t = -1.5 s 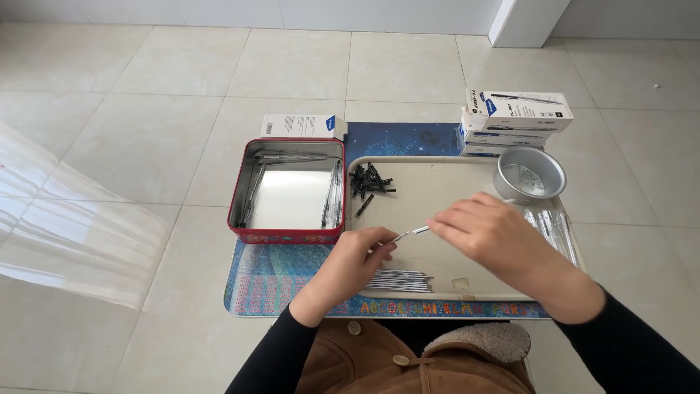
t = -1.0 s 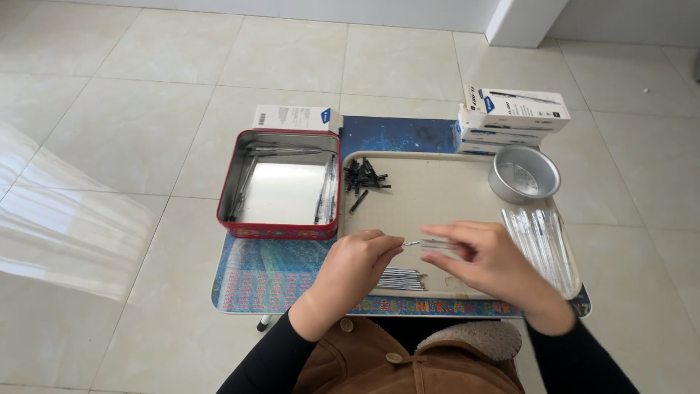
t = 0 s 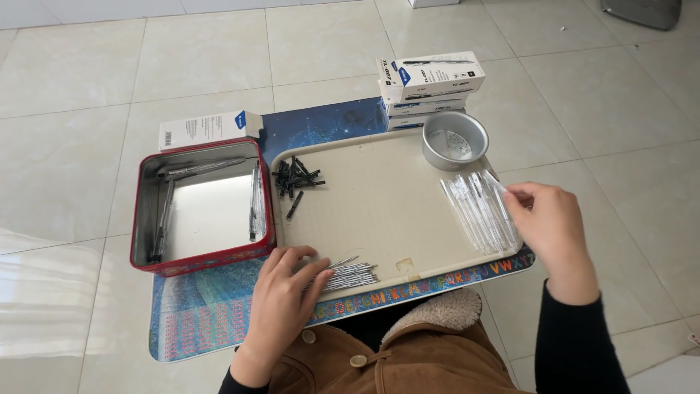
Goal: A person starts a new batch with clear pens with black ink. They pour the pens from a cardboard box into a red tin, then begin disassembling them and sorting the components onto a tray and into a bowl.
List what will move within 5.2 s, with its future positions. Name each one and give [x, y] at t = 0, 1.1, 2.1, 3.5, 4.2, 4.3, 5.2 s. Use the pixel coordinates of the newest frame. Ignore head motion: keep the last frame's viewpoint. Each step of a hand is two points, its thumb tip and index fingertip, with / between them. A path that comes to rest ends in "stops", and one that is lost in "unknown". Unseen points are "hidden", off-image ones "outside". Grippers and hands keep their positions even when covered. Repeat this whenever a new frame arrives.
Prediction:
clear pen barrel: [253, 204] [249, 192] [364, 234] [381, 218] [364, 203] [382, 181] [472, 145]
black pen tip section: hidden hidden [332, 233] hidden [320, 211] stops
left hand: [328, 270]/[326, 264] [248, 219]/[233, 220] [328, 240]/[331, 226] [295, 198]/[295, 195] [329, 251]/[337, 240] [321, 251]/[329, 244] [324, 254]/[324, 253]
right hand: [507, 196]/[506, 192] [392, 214]/[393, 205] [358, 238]/[350, 231] [371, 221]/[363, 216] [351, 216]/[351, 224] [365, 202]/[360, 208] [459, 150]/[491, 166]

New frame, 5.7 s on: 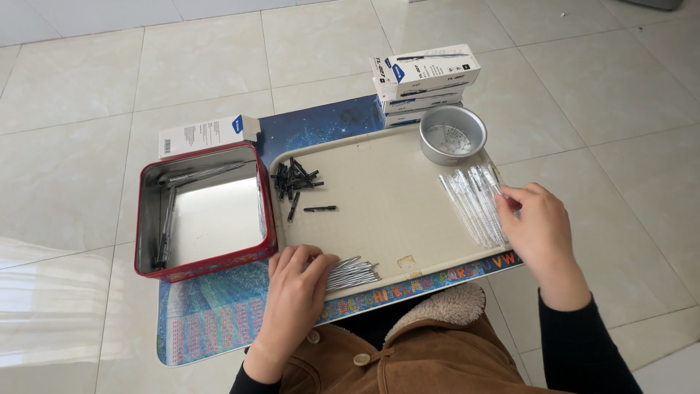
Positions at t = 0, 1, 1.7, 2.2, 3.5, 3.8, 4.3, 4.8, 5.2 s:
clear pen barrel: [166, 225] hidden [355, 216] [367, 215] [375, 206] [372, 209] [366, 210] [392, 212] [409, 224]
black pen tip section: hidden hidden hidden [331, 222] [321, 202] [313, 198] [302, 193] stops
thin ink refill: hidden hidden hidden hidden hidden hidden [322, 243] [306, 252] [317, 272]
left hand: [326, 266]/[335, 263] [172, 230]/[187, 223] [349, 224]/[353, 220] [330, 230]/[329, 216] [310, 201]/[312, 202] [310, 208]/[320, 200] [324, 245]/[332, 236] [319, 248]/[325, 241] [330, 266]/[331, 263]
right hand: [499, 199]/[500, 188] [390, 213]/[390, 195] [356, 219]/[343, 214] [360, 214]/[350, 212] [365, 207]/[355, 203] [368, 209]/[356, 208] [369, 218]/[354, 224] [375, 222]/[360, 209] [408, 228]/[394, 223]

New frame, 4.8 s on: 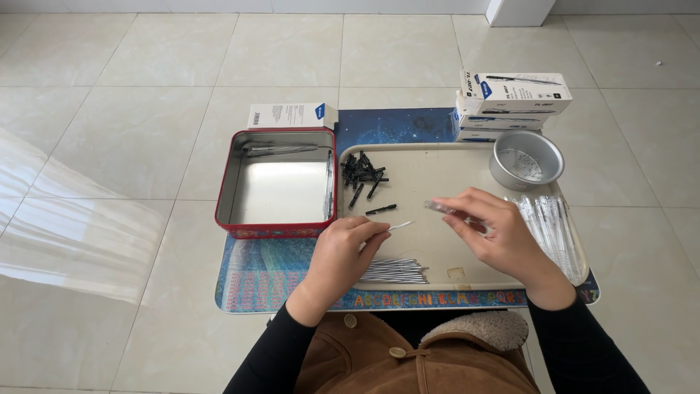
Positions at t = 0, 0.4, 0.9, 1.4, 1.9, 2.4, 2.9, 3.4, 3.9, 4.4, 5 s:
clear pen barrel: [462, 216] [471, 233] [552, 227] [538, 223] hidden hidden hidden hidden hidden hidden hidden
thin ink refill: [385, 229] [386, 251] [394, 248] [367, 242] [367, 242] [364, 228] [366, 242] hidden hidden hidden hidden
clear pen barrel: [283, 150] [283, 150] [283, 150] [283, 150] [283, 150] [288, 147] [287, 155] [414, 208] [419, 212] [421, 212] [437, 203]
black pen tip section: hidden hidden hidden hidden hidden hidden hidden hidden [385, 212] [385, 215] [353, 204]
left hand: [381, 234]/[388, 229] [386, 254]/[387, 253] [388, 255]/[387, 248] [336, 211]/[349, 192] [262, 159]/[265, 156] [271, 163]/[274, 151] [272, 168]/[274, 155] [388, 218]/[399, 214] [382, 221]/[379, 207] [382, 222]/[383, 212] [336, 199]/[344, 214]
right hand: [443, 221]/[431, 206] [468, 237]/[454, 229] [537, 212]/[548, 219] [519, 213]/[540, 218] [487, 209]/[499, 211] [388, 235]/[376, 227] [393, 245]/[386, 245] [399, 221]/[392, 196] [409, 215]/[399, 210] [411, 215]/[400, 212] [421, 207]/[413, 201]

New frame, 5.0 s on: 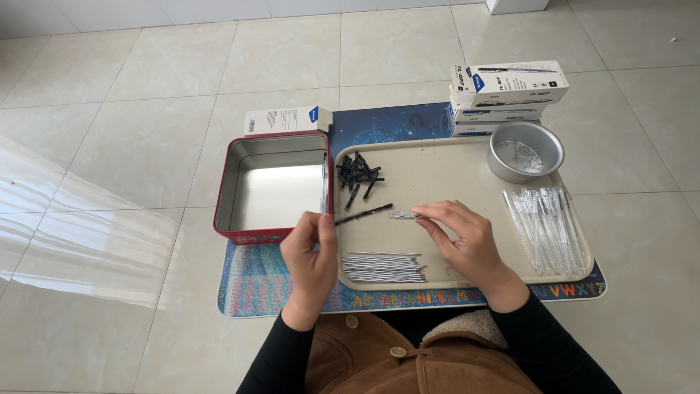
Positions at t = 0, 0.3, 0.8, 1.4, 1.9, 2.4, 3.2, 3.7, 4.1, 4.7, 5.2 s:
clear pen barrel: [431, 217] [427, 220] [421, 210] [411, 192] [417, 206] [457, 181] [606, 197] [550, 230] hidden hidden hidden
thin ink refill: hidden hidden hidden [397, 223] [402, 227] [416, 211] [383, 241] [389, 240] stops
clear pen barrel: hidden hidden hidden hidden hidden hidden hidden hidden [326, 184] [323, 183] [395, 175]
left hand: [329, 215]/[339, 229] [366, 198]/[360, 196] [387, 246]/[393, 226] [385, 234]/[399, 240] [388, 236]/[406, 242] [385, 235]/[395, 233] [347, 248]/[354, 244] [367, 252]/[365, 243] [311, 197]/[310, 192] [321, 197]/[303, 200] [388, 221]/[380, 218]
right hand: [417, 219]/[408, 213] [416, 220]/[408, 219] [418, 214]/[415, 222] [407, 208]/[397, 211] [422, 202]/[436, 154] [482, 160]/[493, 147] [626, 195]/[640, 207] [551, 234]/[562, 246] [541, 227]/[549, 242] [487, 219]/[494, 229] [440, 219]/[441, 204]

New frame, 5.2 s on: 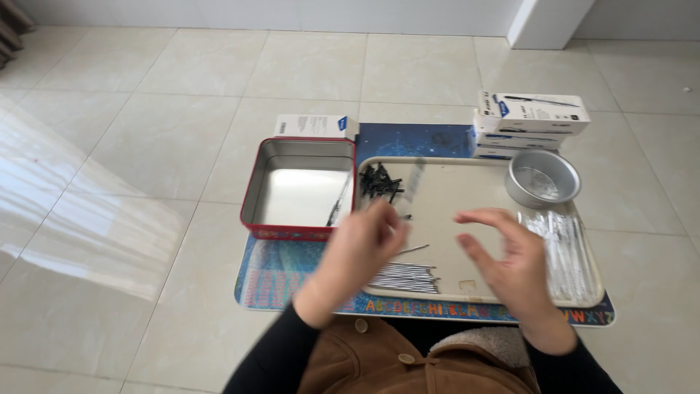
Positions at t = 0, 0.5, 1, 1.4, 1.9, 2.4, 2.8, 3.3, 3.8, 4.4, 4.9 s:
clear pen barrel: [413, 188] [453, 243] [450, 245] [453, 248] [458, 239] [451, 226] [524, 210] [532, 234] [591, 245] [569, 261] hidden
black pen tip section: hidden [419, 232] [415, 237] [409, 239] [407, 223] [405, 209] stops
thin ink refill: hidden hidden hidden hidden hidden [410, 236] [414, 232] [416, 235] [393, 234] hidden hidden
left hand: [403, 232]/[395, 228] [410, 233]/[418, 221] [407, 236]/[416, 234] [401, 230]/[398, 250] [382, 200]/[380, 201] [418, 249]/[427, 233] [390, 243]/[401, 246] [388, 249]/[397, 234] [371, 251]/[380, 235] [416, 251]/[413, 251] [362, 226]/[372, 218]
right hand: [454, 235]/[456, 220] [447, 245]/[430, 228] [446, 250]/[429, 238] [445, 250]/[428, 237] [452, 242]/[437, 230] [450, 231]/[435, 232] [519, 221]/[503, 198] [501, 236]/[492, 227] [591, 253]/[581, 231] [557, 249]/[566, 261] [550, 236]/[557, 235]

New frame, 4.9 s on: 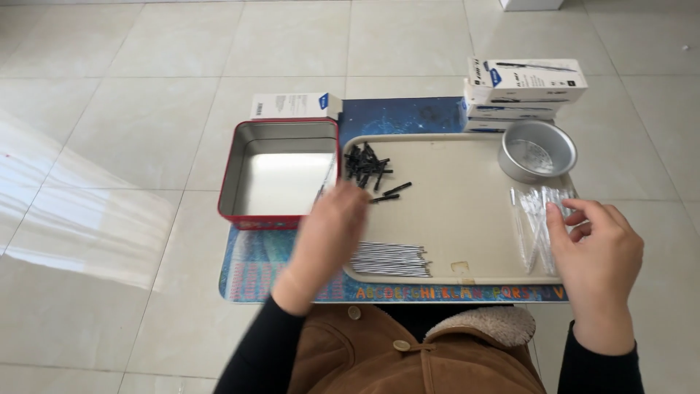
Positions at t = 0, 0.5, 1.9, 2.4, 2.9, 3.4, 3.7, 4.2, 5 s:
clear pen barrel: [327, 177] [310, 150] [439, 220] [451, 213] [445, 205] [477, 195] [526, 217] [568, 179] [548, 224]
black pen tip section: hidden hidden [402, 216] [379, 206] [398, 180] [390, 182] stops
thin ink refill: hidden hidden hidden hidden hidden [416, 218] [412, 225] [400, 230] [394, 251]
left hand: [356, 209]/[366, 200] [290, 174]/[290, 177] [396, 218]/[397, 212] [357, 195]/[364, 211] [381, 201]/[394, 184] [389, 235]/[399, 243] [381, 239]/[397, 229] [357, 243]/[379, 221] [379, 261]/[388, 248]
right hand: [553, 209]/[561, 207] [465, 225]/[469, 213] [424, 218]/[417, 214] [430, 215]/[425, 206] [435, 209]/[429, 213] [480, 195]/[461, 198] [490, 218]/[488, 192] [533, 185]/[537, 181] [530, 227]/[544, 228]

